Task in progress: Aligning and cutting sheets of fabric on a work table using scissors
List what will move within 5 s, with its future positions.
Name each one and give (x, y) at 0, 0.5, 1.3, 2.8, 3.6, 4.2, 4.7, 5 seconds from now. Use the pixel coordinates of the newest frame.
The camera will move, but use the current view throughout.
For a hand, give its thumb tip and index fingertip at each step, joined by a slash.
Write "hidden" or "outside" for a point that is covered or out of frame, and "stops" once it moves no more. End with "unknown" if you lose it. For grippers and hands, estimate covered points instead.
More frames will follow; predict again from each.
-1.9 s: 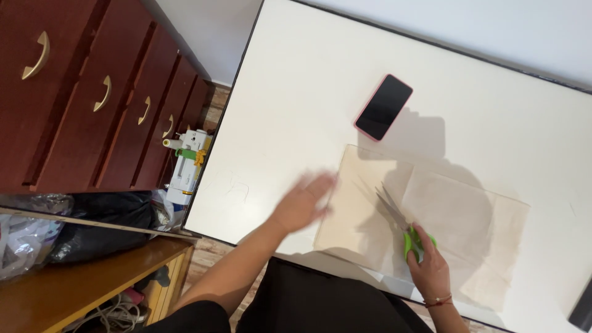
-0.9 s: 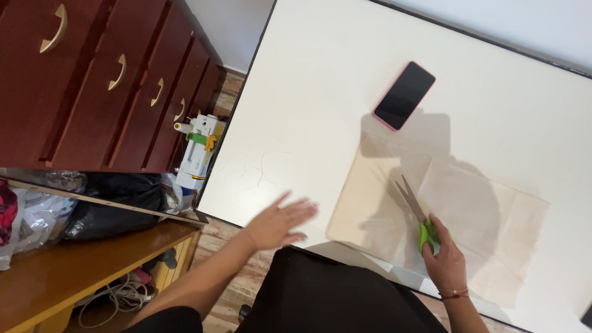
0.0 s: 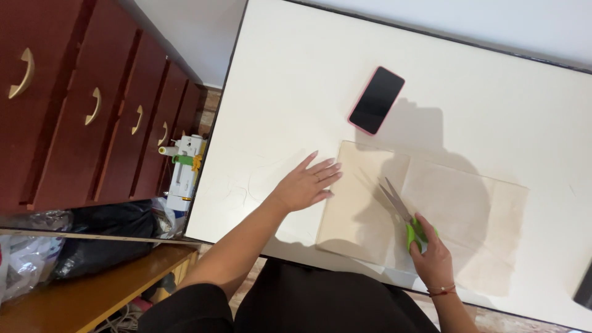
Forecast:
left hand: (331, 193)/(342, 173) (320, 195)/(329, 182) (322, 185)/(320, 182) (327, 197)/(323, 195) (353, 160)/(346, 148) (351, 163)/(347, 167) (329, 153)/(330, 165) (330, 162)/(331, 169)
right hand: (415, 246)/(417, 216) (416, 247)/(418, 217) (414, 247)/(416, 217) (415, 248)/(417, 218) (422, 241)/(416, 214) (363, 161)/(363, 151) (427, 246)/(422, 217) (422, 249)/(422, 224)

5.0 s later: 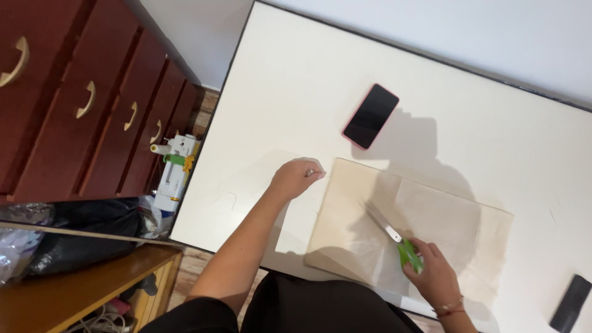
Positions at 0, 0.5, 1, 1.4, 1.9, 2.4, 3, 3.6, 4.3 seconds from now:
green-handled scissors: (400, 240) (343, 229) (335, 211) (383, 230) (353, 265) (327, 248) (325, 252) (377, 251) (380, 279)
left hand: (321, 172)/(321, 179) (319, 174)/(320, 178) (315, 176)/(317, 176) (312, 215)/(312, 208) (313, 211)/(309, 212) (313, 213)/(309, 216) (313, 217)/(311, 220) (304, 247)/(309, 240) (306, 261)/(303, 259)
right hand: (406, 265)/(408, 240) (349, 234)/(330, 236) (335, 217)/(324, 214) (384, 242)/(367, 231) (364, 272)/(339, 273) (333, 252)/(313, 254) (328, 255)/(310, 255) (382, 266)/(357, 251) (383, 291)/(363, 276)

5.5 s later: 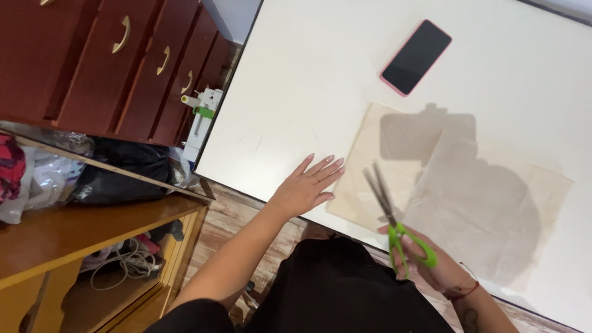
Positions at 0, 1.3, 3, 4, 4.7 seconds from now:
green-handled scissors: (393, 225) (443, 186) stops
left hand: (335, 190)/(344, 164) (288, 109)/(262, 84) (251, 152)/(244, 140) (297, 97)/(276, 105) (412, 161)/(402, 133)
right hand: (400, 237)/(378, 233) (334, 164)/(343, 129) (295, 147)/(291, 143) outside outside

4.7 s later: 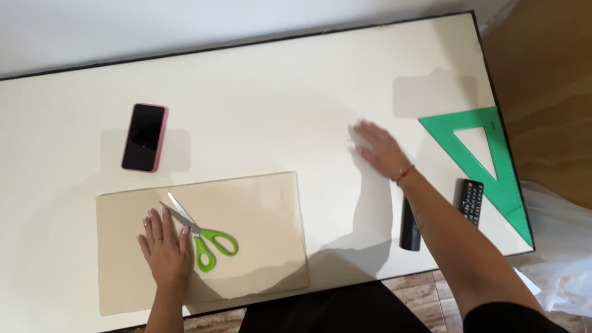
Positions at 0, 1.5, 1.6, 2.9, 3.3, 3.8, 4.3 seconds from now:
green-handled scissors: (196, 230) (196, 230) (196, 230) (196, 230) (196, 230) (224, 233) (360, 178)
left hand: (184, 228)/(164, 209) (372, 210)/(368, 181) (377, 205)/(375, 179) (370, 229)/(362, 199) (219, 263)/(196, 243) (193, 266)/(171, 248) (189, 268)/(169, 245)
right hand: (360, 150)/(354, 129) outside outside (502, 219)/(504, 207) (289, 274)/(272, 258) (238, 268)/(229, 253) (348, 204)/(350, 186)

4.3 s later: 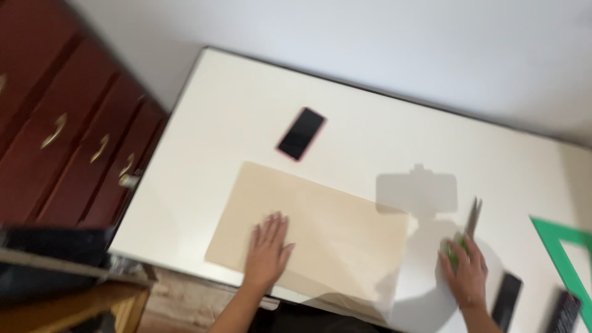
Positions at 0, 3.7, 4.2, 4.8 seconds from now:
green-handled scissors: (465, 236) hidden hidden (493, 229)
right hand: (441, 255)/(447, 240) outside outside outside

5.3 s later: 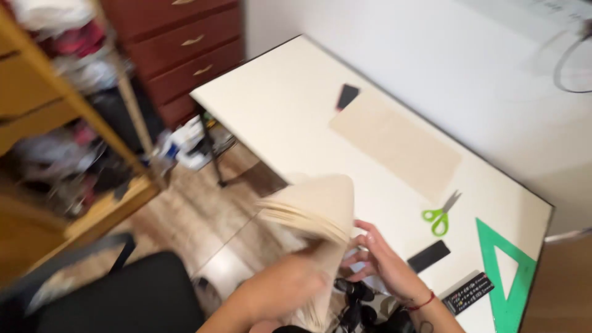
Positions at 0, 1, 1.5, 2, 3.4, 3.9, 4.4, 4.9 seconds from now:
folded stack of cream fabric sheets: (319, 222) (332, 176) (328, 171) (321, 173) (318, 155) (315, 162) (318, 160) (316, 168)
left hand: (323, 280)/(341, 266) (337, 201)/(338, 180) (333, 184)/(337, 168) (281, 148)/(279, 145) (340, 173)/(338, 186) (334, 190)/(335, 198) (311, 173)/(324, 169) (286, 197)/(304, 183)
right hand: (369, 234)/(348, 231) (352, 200)/(350, 200) (337, 191)/(341, 187) (346, 208)/(356, 206) (325, 184)/(331, 186) (330, 183)/(342, 188) (356, 209)/(369, 212) (356, 225)/(364, 223)

